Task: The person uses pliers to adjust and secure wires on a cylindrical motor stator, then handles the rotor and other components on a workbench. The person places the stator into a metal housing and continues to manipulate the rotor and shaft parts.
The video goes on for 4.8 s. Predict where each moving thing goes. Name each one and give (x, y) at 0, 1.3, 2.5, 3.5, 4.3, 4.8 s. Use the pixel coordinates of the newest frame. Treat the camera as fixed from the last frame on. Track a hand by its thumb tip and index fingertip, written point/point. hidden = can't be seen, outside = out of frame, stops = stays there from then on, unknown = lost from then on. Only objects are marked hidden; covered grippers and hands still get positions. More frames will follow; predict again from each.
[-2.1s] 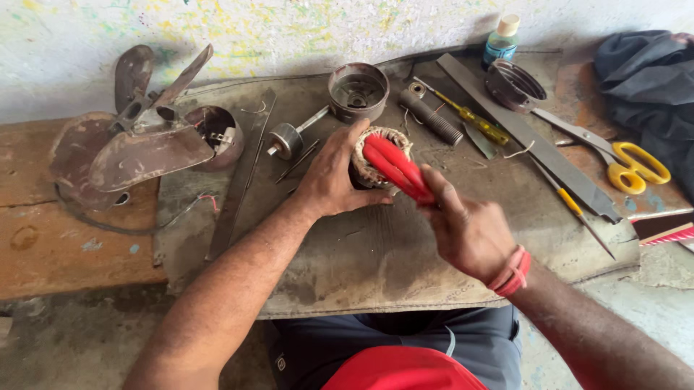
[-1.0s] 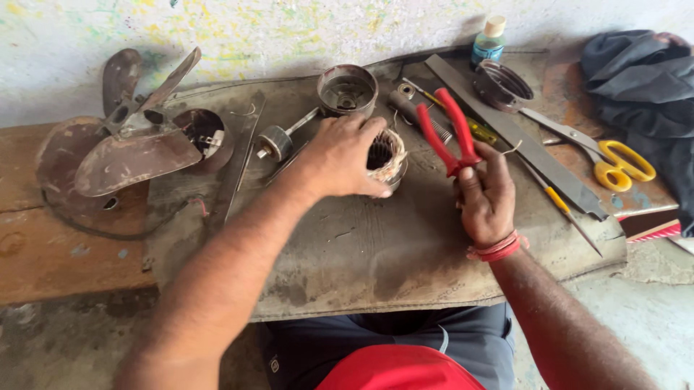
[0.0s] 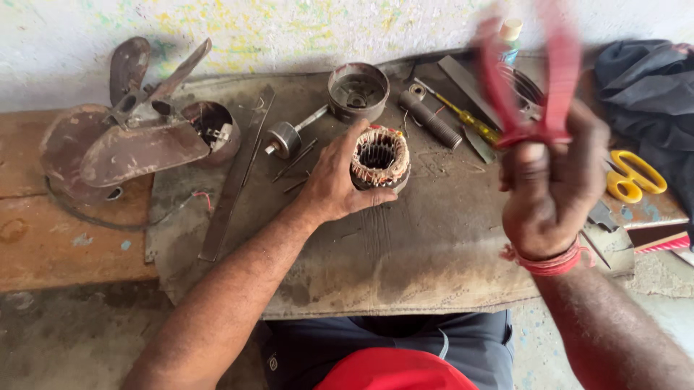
red-handled pliers: (531, 103) (477, 107) (457, 135) (466, 150) (470, 148) (475, 147)
left hand: (392, 201)/(364, 124) (392, 200)/(366, 123) (392, 205)/(366, 120) (396, 298)/(413, 214) (412, 188)/(386, 111) (422, 196)/(408, 142)
right hand: (514, 152)/(525, 123) (475, 144)/(484, 114) (458, 177)/(472, 147) (475, 168)/(471, 158) (476, 166)/(473, 156) (480, 164)/(477, 157)

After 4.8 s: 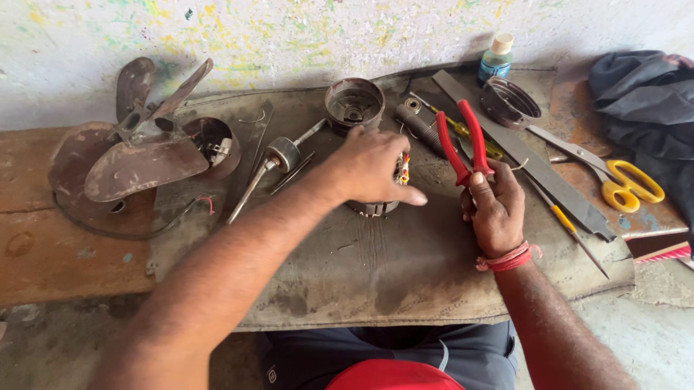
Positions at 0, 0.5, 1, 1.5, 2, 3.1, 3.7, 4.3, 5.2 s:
red-handled pliers: (468, 155) (474, 152) (473, 152) (471, 152) (452, 153) (455, 105) (445, 83) (486, 186) (441, 167)
wound motor stator with lead wires: (380, 179) (377, 189) (377, 173) (379, 172) (373, 168) stops
left hand: (417, 204)/(402, 150) (416, 162)/(428, 113) (415, 186)/(422, 182) (402, 197)/(359, 132) (386, 198)/(361, 111) (388, 198)/(349, 113) (386, 198)/(343, 112) (380, 213)/(354, 115) (380, 211)/(353, 114)
right hand: (474, 172)/(471, 165) (484, 169)/(478, 161) (480, 170)/(475, 163) (481, 171)/(476, 164) (472, 175)/(469, 159) (464, 137)/(461, 119) (460, 117)/(458, 106) (462, 217)/(485, 174) (444, 200)/(462, 177)

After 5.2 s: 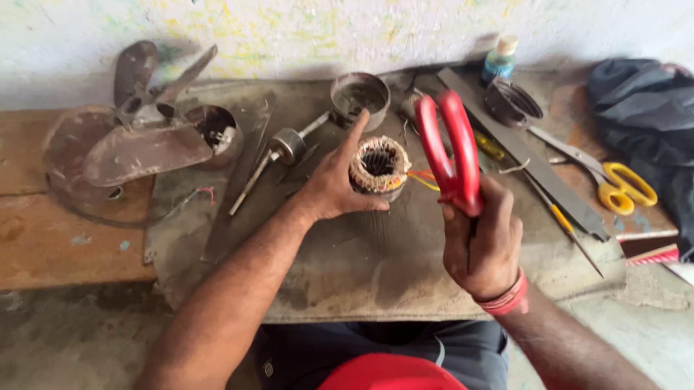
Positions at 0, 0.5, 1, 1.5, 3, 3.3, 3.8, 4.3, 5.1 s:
red-handled pliers: (453, 168) (417, 176) (408, 184) (448, 173) (456, 141) (440, 146) (471, 124) (428, 135) (507, 133)
wound motor stator with lead wires: (380, 168) (379, 171) (387, 167) (377, 170) (379, 165) (380, 165) (382, 169) (378, 180) (381, 190)
left hand: (387, 209)/(363, 113) (389, 209)/(365, 110) (391, 211)/(367, 112) (388, 209)/(364, 114) (394, 200)/(354, 107) (393, 200)/(354, 105) (387, 149)/(380, 133) (385, 176)/(383, 149) (389, 177)/(376, 147)
right hand: (455, 200)/(475, 178) (425, 219)/(434, 194) (417, 222)/(434, 197) (450, 200)/(471, 184) (482, 154)/(476, 140) (457, 173)/(460, 147) (481, 142)/(472, 137) (442, 145)/(432, 154) (511, 160)/(495, 158)

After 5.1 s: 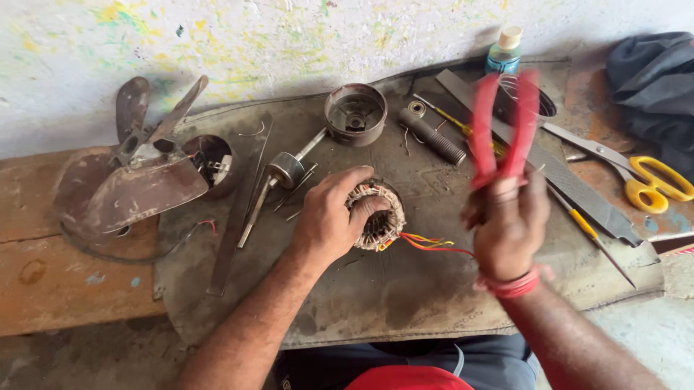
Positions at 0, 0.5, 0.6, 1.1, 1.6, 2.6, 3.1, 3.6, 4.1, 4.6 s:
red-handled pliers: (502, 146) (439, 156) (433, 156) (460, 137) (457, 172) (465, 171) (466, 176) (425, 200) (425, 188) (564, 189)
wound motor stator with lead wires: (374, 214) (367, 215) (372, 217) (371, 215) (369, 210) (370, 212) (379, 203) stops
left hand: (381, 200)/(366, 170) (378, 202)/(361, 174) (380, 203)/(363, 171) (382, 209)/(337, 142) (382, 200)/(340, 140) (369, 190)/(396, 186) (397, 191)/(386, 172) (399, 188)/(373, 169) (394, 191)/(368, 169) (367, 163)/(378, 164)
right hand: (508, 175)/(492, 172) (457, 189)/(448, 178) (451, 181)/(447, 176) (477, 162)/(464, 147) (461, 202)/(451, 201) (471, 190)/(461, 189) (480, 188)/(461, 192) (428, 215)/(425, 223) (439, 200)/(435, 197) (532, 239)/(543, 209)

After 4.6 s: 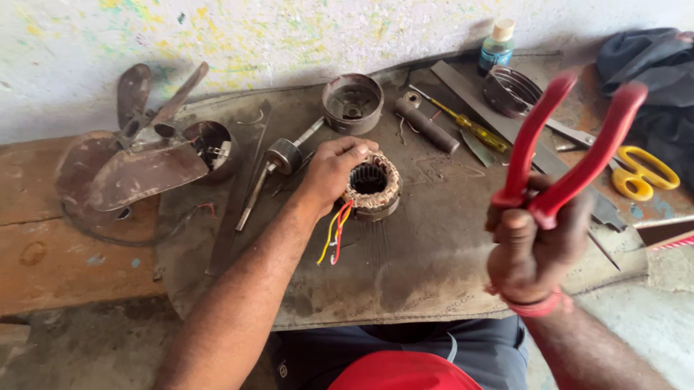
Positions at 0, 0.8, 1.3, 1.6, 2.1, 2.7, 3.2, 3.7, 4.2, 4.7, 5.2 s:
red-handled pliers: (553, 168) (415, 188) (396, 204) (458, 162) (463, 172) stops
wound motor stator with lead wires: (371, 185) (368, 185) (374, 184) (370, 188) (373, 174) (370, 170) (370, 172) (368, 169) (362, 173) (364, 166) (368, 167)
left hand: (364, 147)/(375, 149) (364, 147)/(374, 149) (364, 146)/(377, 151) (363, 150)/(356, 144) (356, 192)/(361, 185) (367, 194)/(358, 188) (354, 198)/(363, 166) (346, 190)/(353, 184) (373, 209)/(364, 184) (370, 197)/(365, 195) (395, 217)/(373, 166)
right hand: (519, 213)/(531, 186) (426, 227)/(434, 205) (406, 241)/(422, 223) (458, 195)/(474, 181) (400, 212)/(389, 178) (386, 195)/(383, 186) (371, 204)/(377, 182) (370, 198)/(375, 189) (379, 199)/(369, 183) (390, 192)/(386, 181) (411, 186)/(416, 143)

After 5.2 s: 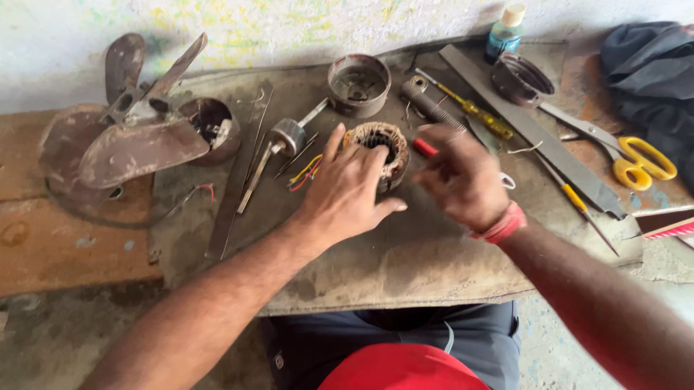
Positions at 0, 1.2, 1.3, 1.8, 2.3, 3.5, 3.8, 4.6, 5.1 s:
wound motor stator with lead wires: (377, 155) (390, 155) (391, 154) (390, 154) (391, 157) stops
left hand: (402, 206)/(383, 154) (375, 180)/(378, 173) (373, 180)/(376, 176) (400, 189)/(394, 159) (401, 182)/(389, 178) (375, 181)/(388, 162) (380, 180)/(387, 169) (400, 185)/(402, 168) (400, 186)/(393, 181)
right hand: (420, 175)/(426, 132) (392, 186)/(396, 167) (397, 186)/(397, 171) (406, 181)/(395, 157) (415, 185)/(402, 171) (402, 185)/(400, 160) (398, 188)/(405, 176) (412, 185)/(404, 168) (417, 186)/(414, 176)

